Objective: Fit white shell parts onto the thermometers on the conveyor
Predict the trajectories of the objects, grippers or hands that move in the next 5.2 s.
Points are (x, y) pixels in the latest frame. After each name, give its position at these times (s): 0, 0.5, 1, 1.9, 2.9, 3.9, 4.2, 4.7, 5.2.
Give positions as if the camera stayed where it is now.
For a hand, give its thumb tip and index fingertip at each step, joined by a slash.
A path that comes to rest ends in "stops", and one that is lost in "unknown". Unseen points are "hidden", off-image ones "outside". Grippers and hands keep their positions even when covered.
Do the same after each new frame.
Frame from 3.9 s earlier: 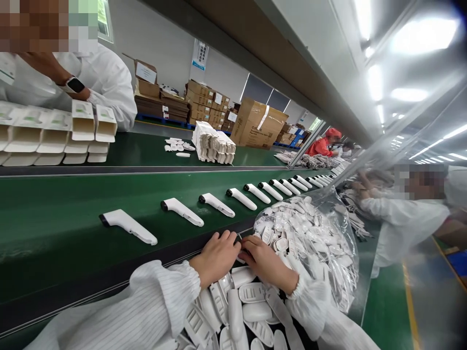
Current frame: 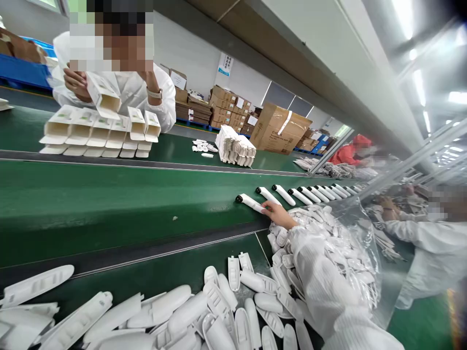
white plastic shell cover: hidden hidden hidden hidden hidden hidden hidden (249, 318) (213, 235)
right hand: (263, 208)/(261, 206) (258, 210)/(257, 197) outside/(232, 322) unknown

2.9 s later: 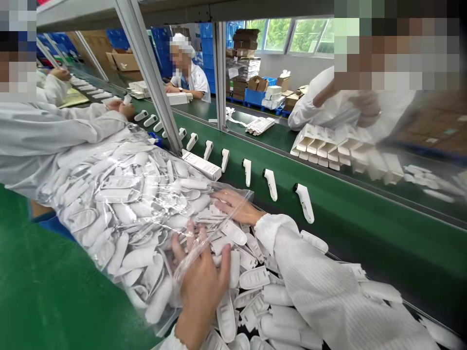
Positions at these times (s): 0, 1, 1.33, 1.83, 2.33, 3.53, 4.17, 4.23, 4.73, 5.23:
white plastic shell cover: hidden hidden hidden outside outside (443, 269) hidden hidden hidden hidden
white plastic shell cover: hidden hidden hidden hidden hidden (359, 222) outside outside (404, 237) hidden
white plastic shell cover: hidden hidden hidden hidden hidden hidden hidden hidden (372, 235) (384, 239)
left hand: (226, 248)/(204, 224) (295, 305)/(304, 277) (352, 345)/(360, 306) unknown
right hand: (216, 203)/(211, 196) (276, 254)/(265, 245) (356, 285)/(333, 267) outside outside (445, 266)/(440, 265) outside outside (412, 250)/(405, 234) outside

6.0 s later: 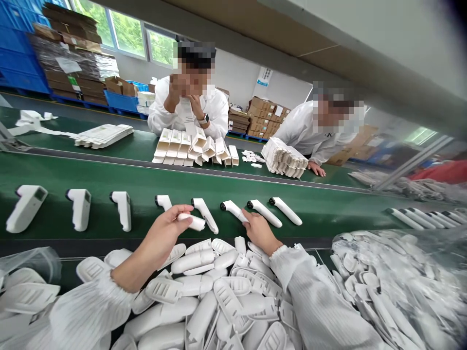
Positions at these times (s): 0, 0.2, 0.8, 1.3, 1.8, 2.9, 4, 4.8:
white plastic shell cover: (192, 222) (196, 213) (231, 219) (238, 218) hidden hidden hidden hidden
white plastic shell cover: hidden hidden (173, 255) (179, 233) (206, 228) (243, 216) hidden hidden
white plastic shell cover: hidden hidden hidden hidden hidden (202, 238) (232, 214) hidden
white plastic shell cover: hidden hidden hidden hidden hidden hidden (202, 258) (224, 217)
left hand: (193, 218)/(193, 209) (191, 212)/(186, 209) (162, 264)/(177, 252) (175, 238)/(180, 241) (204, 229)/(205, 233) (197, 233)/(202, 239) (194, 258)/(196, 261) (197, 268)/(206, 259)
right hand: (247, 222)/(242, 209) (241, 219)/(241, 206) (231, 218)/(229, 212) (242, 223)/(237, 213) (240, 221)/(238, 207) (245, 222)/(242, 210) (234, 221)/(233, 208) (229, 224)/(223, 212)

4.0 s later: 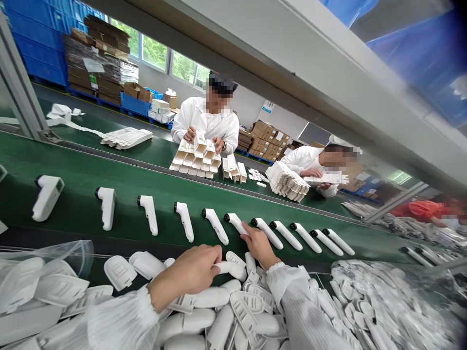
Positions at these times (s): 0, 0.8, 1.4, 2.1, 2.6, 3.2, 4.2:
white plastic shell cover: (223, 266) (236, 230) hidden hidden hidden hidden hidden
white plastic shell cover: hidden hidden hidden hidden (223, 251) (221, 247) (250, 233)
left hand: (216, 266)/(216, 269) (214, 277)/(221, 269) (213, 276)/(220, 270) (214, 276)/(219, 272) (216, 256)/(221, 261) (219, 243)/(220, 252) (228, 239)/(224, 244)
right hand: (244, 235)/(242, 222) (241, 238)/(235, 225) (237, 248)/(233, 234) (243, 232)/(240, 222) (255, 240)/(248, 224) (247, 254)/(255, 258) (252, 238)/(250, 224)

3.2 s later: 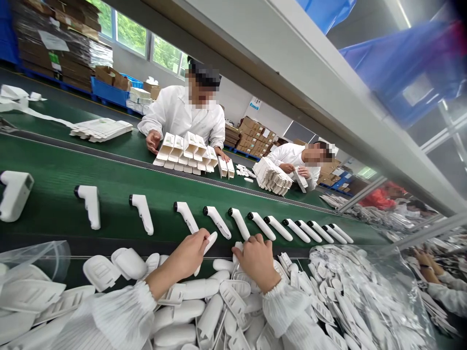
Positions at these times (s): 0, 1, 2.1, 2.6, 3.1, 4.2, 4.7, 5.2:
white plastic shell cover: (209, 242) (237, 228) hidden hidden hidden hidden hidden hidden
white plastic shell cover: hidden (210, 240) (236, 228) hidden hidden hidden hidden hidden
white plastic shell cover: hidden (201, 260) (200, 246) (213, 234) (223, 225) hidden hidden hidden
white plastic shell cover: hidden hidden hidden hidden hidden (180, 272) (186, 249) (204, 228)
white plastic shell cover: hidden hidden hidden hidden hidden (168, 291) (179, 234) (166, 229)
left hand: (207, 238)/(208, 247) (216, 234)/(211, 239) (202, 232)/(201, 227) (212, 232)/(210, 226) (166, 279)/(195, 263) (171, 278)/(183, 273) (190, 233)/(191, 233) (165, 228)/(171, 222)
right hand: (235, 247)/(242, 251) (239, 232)/(237, 219) (238, 231)/(235, 223) (215, 238)/(211, 231) (227, 232)/(224, 218) (216, 228)/(215, 219) (189, 241)/(181, 237) (204, 228)/(203, 221)

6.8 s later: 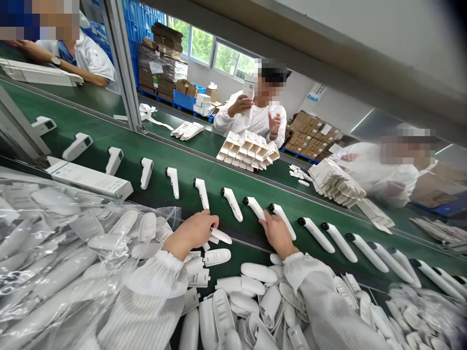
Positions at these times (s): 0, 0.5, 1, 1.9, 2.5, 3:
white plastic shell cover: (221, 236) (226, 240) (254, 213) hidden hidden hidden
white plastic shell cover: hidden hidden (228, 240) (247, 217) (251, 209) hidden
white plastic shell cover: hidden hidden hidden hidden (228, 214) (242, 213)
left hand: (210, 232)/(216, 233) (220, 232)/(226, 235) (213, 251)/(230, 240) (238, 225)/(242, 225) (226, 222)/(230, 222) (220, 273)/(229, 249)
right hand: (262, 221)/(264, 212) (228, 240)/(227, 238) (255, 217)/(256, 207) (249, 220)/(245, 216) (252, 214)/(254, 205) (241, 214)/(238, 207)

